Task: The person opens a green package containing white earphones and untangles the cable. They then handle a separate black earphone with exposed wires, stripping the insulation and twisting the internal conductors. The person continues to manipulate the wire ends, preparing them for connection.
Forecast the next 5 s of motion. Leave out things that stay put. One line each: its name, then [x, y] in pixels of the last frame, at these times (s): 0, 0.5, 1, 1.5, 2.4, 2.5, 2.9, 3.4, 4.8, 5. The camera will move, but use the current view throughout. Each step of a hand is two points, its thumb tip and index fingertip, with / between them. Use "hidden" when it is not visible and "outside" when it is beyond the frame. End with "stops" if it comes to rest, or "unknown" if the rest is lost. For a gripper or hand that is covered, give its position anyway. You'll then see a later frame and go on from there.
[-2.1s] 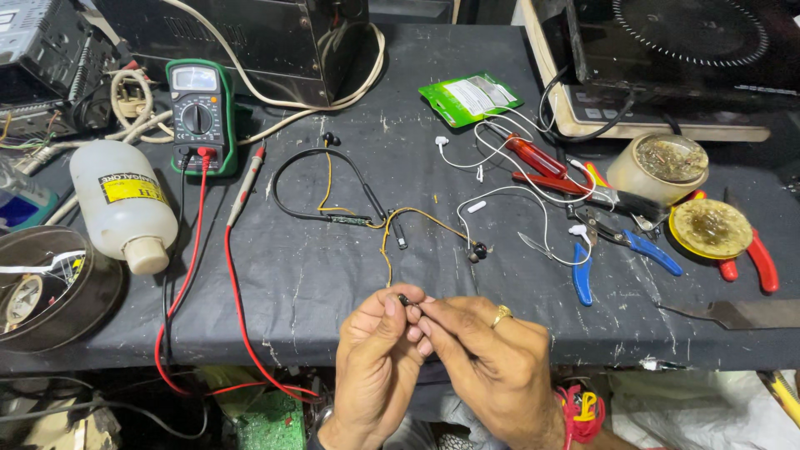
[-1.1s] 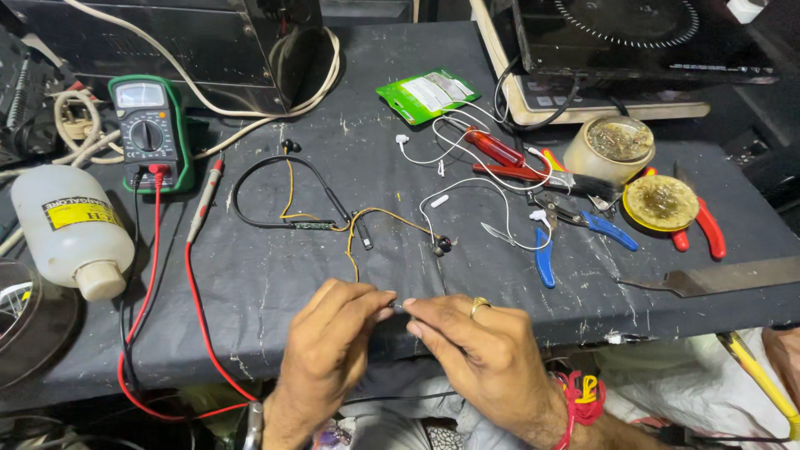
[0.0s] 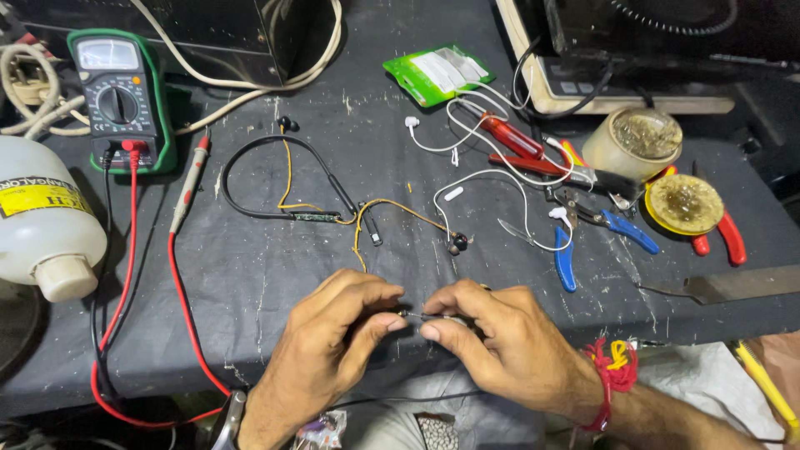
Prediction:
small black earbud piece: [404, 314] [400, 317] [399, 328] [400, 324] [403, 317] [407, 319] hidden hidden [480, 342] [481, 339]
grey and black multimeter probe with black lead: [435, 319] [426, 321] [417, 330] [403, 331] [415, 319] [418, 319] [435, 325] [416, 321] [489, 372] [491, 370]
left hand: [403, 325]/[397, 301] [392, 328]/[390, 316] [389, 333]/[384, 326] [397, 341]/[383, 332] [389, 334]/[401, 306] [398, 337]/[400, 310] [400, 337]/[403, 317] [396, 336]/[401, 314] [471, 360]/[468, 342] [473, 362]/[472, 340]
right hand: [432, 333]/[433, 313] [434, 333]/[423, 312] [429, 337]/[416, 318] [412, 336]/[411, 326] [420, 329]/[417, 325] [424, 332]/[416, 320] [435, 338]/[430, 317] [433, 338]/[427, 315] [476, 381]/[483, 350] [477, 379]/[485, 350]

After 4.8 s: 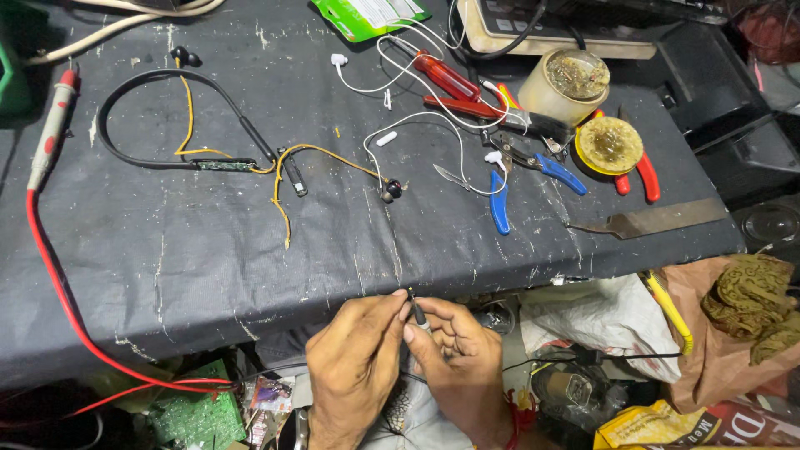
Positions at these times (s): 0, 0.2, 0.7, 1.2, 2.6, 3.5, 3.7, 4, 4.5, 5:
small black earbud piece: [410, 292] [411, 289] [408, 289] [411, 285] [423, 296] [415, 304] [416, 305] [424, 298] [424, 314] [415, 330]
grey and black multimeter probe with black lead: [422, 323] [424, 320] [426, 322] [424, 314] [428, 321] [420, 321] [420, 322] [423, 317] [430, 330] [434, 374]
left hand: [402, 311]/[398, 293] [404, 312]/[402, 290] [403, 305]/[399, 286] [403, 304]/[401, 284] [413, 315]/[414, 291] [406, 317]/[409, 297] [403, 319]/[408, 299] [412, 315]/[415, 300] [419, 329]/[421, 303] [409, 339]/[419, 326]
right hand: [410, 332]/[417, 302] [410, 329]/[418, 301] [415, 326]/[421, 295] [425, 323]/[425, 295] [427, 327]/[432, 304] [417, 328]/[427, 310] [418, 327]/[427, 311] [422, 327]/[424, 305] [425, 342]/[425, 315] [428, 334]/[412, 338]

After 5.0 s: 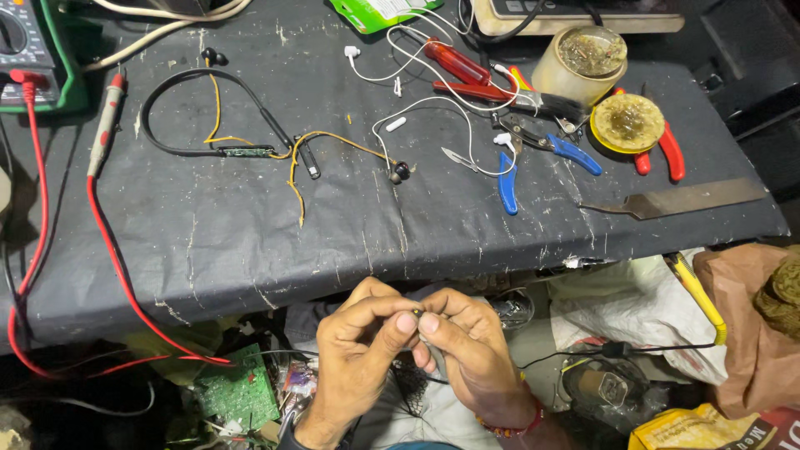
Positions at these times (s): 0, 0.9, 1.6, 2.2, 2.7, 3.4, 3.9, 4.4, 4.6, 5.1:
small black earbud piece: [416, 314] [413, 333] [397, 324] [394, 333] [409, 337] [420, 335] [426, 326] [434, 336] [441, 340] [448, 337]
grey and black multimeter probe with black lead: [436, 357] hidden [457, 346] [409, 345] [418, 349] hidden hidden hidden hidden hidden
left hand: [408, 321]/[420, 309] [408, 341]/[418, 330] [391, 325]/[388, 312] [395, 335]/[382, 322] [396, 346]/[395, 327] [415, 338]/[411, 320] [423, 339]/[433, 325] [434, 342]/[446, 333] [445, 343]/[451, 336] [451, 343]/[453, 324]
right hand: [431, 318]/[416, 322] [427, 338]/[424, 358] [436, 345]/[426, 315] [418, 354]/[407, 333] [425, 353]/[412, 334] [431, 345]/[421, 339] [441, 343]/[438, 326] [450, 355]/[457, 345] [454, 356]/[466, 350] [455, 352]/[474, 335]

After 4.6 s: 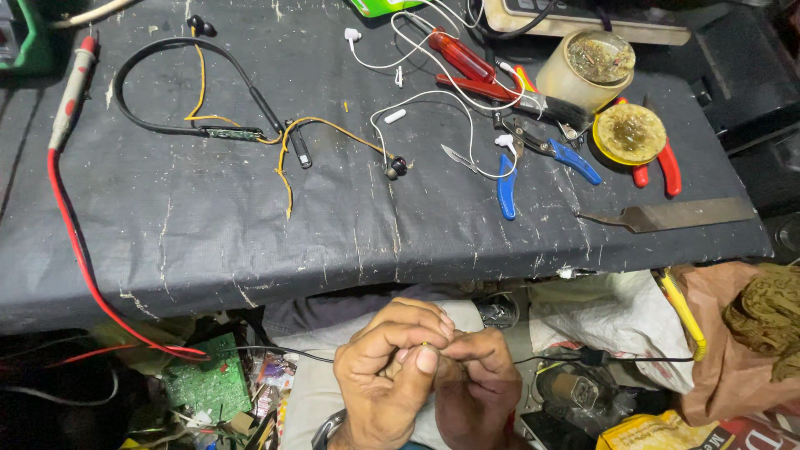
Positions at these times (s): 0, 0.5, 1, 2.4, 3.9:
small black earbud piece: [428, 345] [436, 342] hidden [391, 327] [404, 332]
left hand: [434, 350]/[440, 343] [440, 350]/[444, 331] [419, 338]/[424, 324] [382, 332]/[382, 316] [399, 338]/[401, 318]
right hand: [439, 362]/[451, 355] [440, 358]/[460, 341] [430, 347]/[430, 329] [410, 343]/[401, 322] [417, 334]/[417, 329]

